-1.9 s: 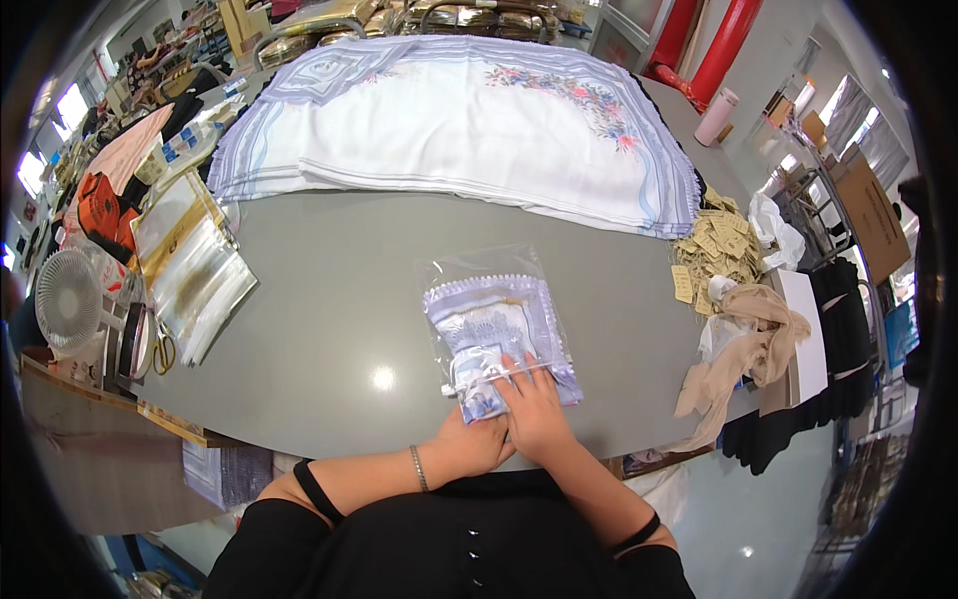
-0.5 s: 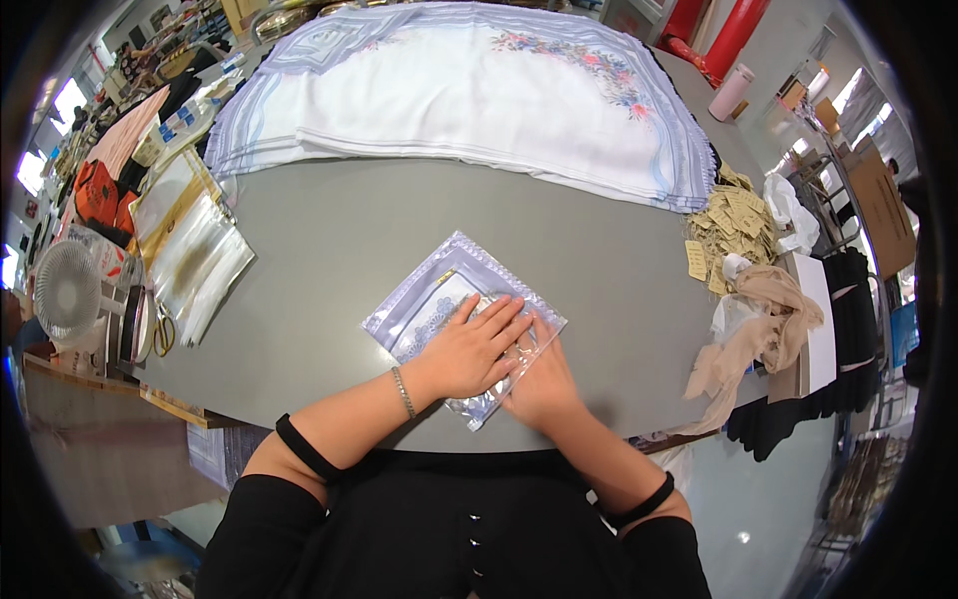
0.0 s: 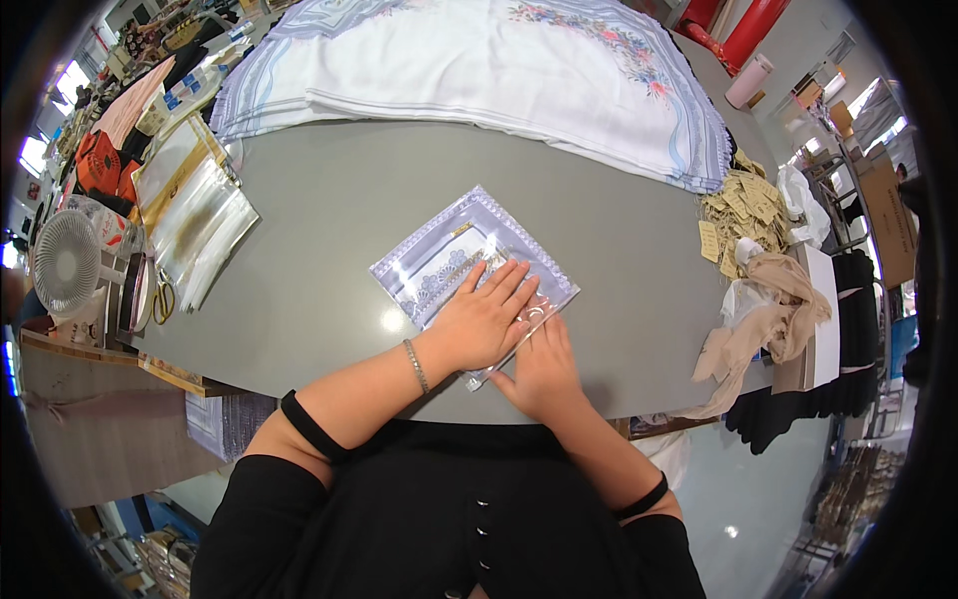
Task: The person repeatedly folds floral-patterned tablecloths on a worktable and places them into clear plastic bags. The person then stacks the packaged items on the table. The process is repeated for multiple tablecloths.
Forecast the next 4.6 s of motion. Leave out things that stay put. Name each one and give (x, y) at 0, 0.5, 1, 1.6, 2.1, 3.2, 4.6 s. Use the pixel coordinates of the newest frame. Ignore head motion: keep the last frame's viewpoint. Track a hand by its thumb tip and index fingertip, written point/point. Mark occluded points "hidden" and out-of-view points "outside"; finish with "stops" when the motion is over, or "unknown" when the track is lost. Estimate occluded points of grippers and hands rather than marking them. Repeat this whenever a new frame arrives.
folded lavender tablecloth in clear plastic bag: (473, 282) (472, 275) (466, 294) (352, 402) (187, 447) (210, 413) (190, 412)
white floral tablecloth with lavender border: (467, 57) (467, 57) (467, 57) (467, 57) (467, 57) (467, 57) (434, 63)
left hand: (526, 327)/(535, 281) (519, 328)/(533, 282) (497, 362)/(527, 329) (269, 396)/(314, 408) (181, 481)/(177, 463) (247, 422)/(247, 425) (358, 89)/(335, 59)
right hand: (495, 372)/(515, 316) (483, 393)/(482, 386) (556, 325)/(562, 308) (361, 376)/(326, 339) (386, 306)/(366, 273) (396, 314)/(376, 292) (476, 24)/(475, 24)

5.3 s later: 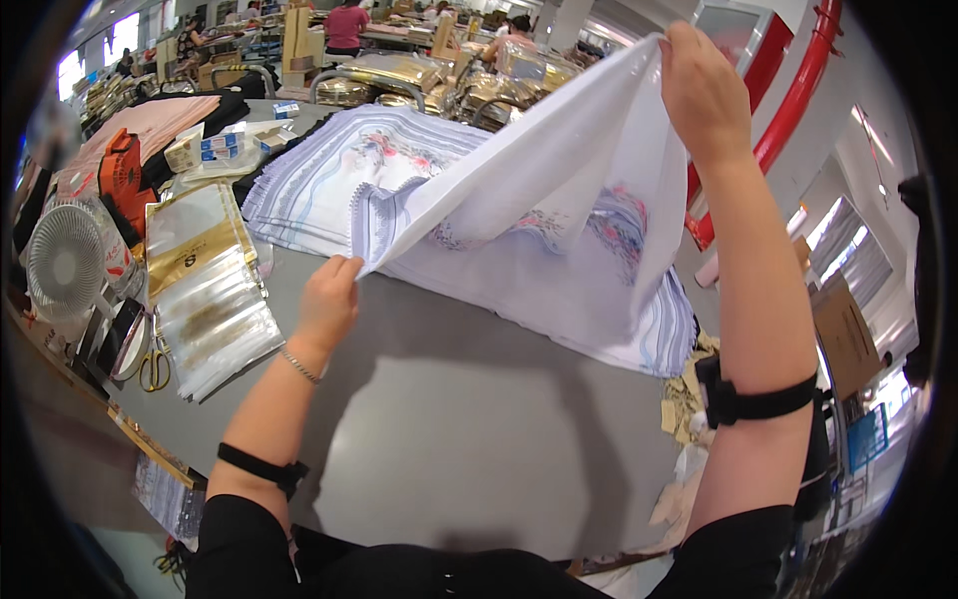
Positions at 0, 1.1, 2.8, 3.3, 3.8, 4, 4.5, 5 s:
white floral tablecloth with lavender border: (546, 195) (587, 290) (572, 249) (573, 224) (508, 485) (490, 488) (490, 462) (494, 453)
left hand: (351, 281)/(364, 259) (494, 408)/(535, 394) unknown
right hand: (668, 41)/(674, 44) (764, 43)/(750, 42) (851, 214)/(843, 217) (859, 225)/(851, 210) (810, 483)/(811, 467) (727, 540)/(726, 533) (648, 515)/(651, 508) (622, 489)/(620, 478)

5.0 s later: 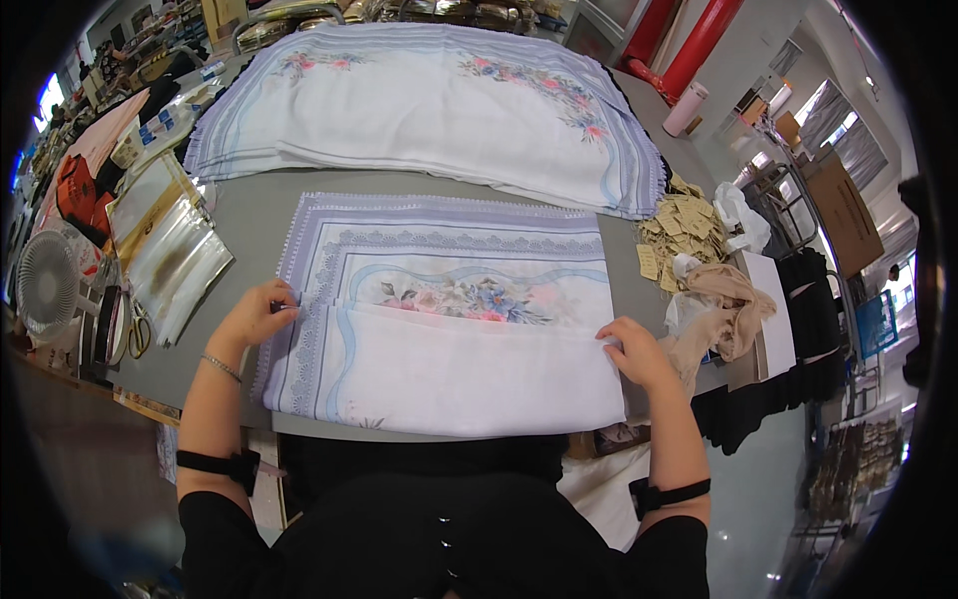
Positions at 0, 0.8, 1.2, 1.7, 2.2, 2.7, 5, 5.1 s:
white floral tablecloth with lavender border: (449, 317) (420, 322) (418, 327) (418, 317) (402, 317) (401, 323) (409, 90) (392, 42)
left hand: (294, 314)/(289, 311) (256, 329)/(254, 324) (281, 349)/(280, 345) (288, 406)/(286, 402) (278, 402)/(281, 395) (285, 380)/(279, 374) unknown
right hand: (607, 348)/(602, 335) (638, 375)/(643, 368) (625, 357)/(627, 350) (305, 314)/(317, 301) (294, 321)/(312, 321) (287, 359)/(300, 355) (810, 65)/(810, 67) (863, 116)/(859, 112)

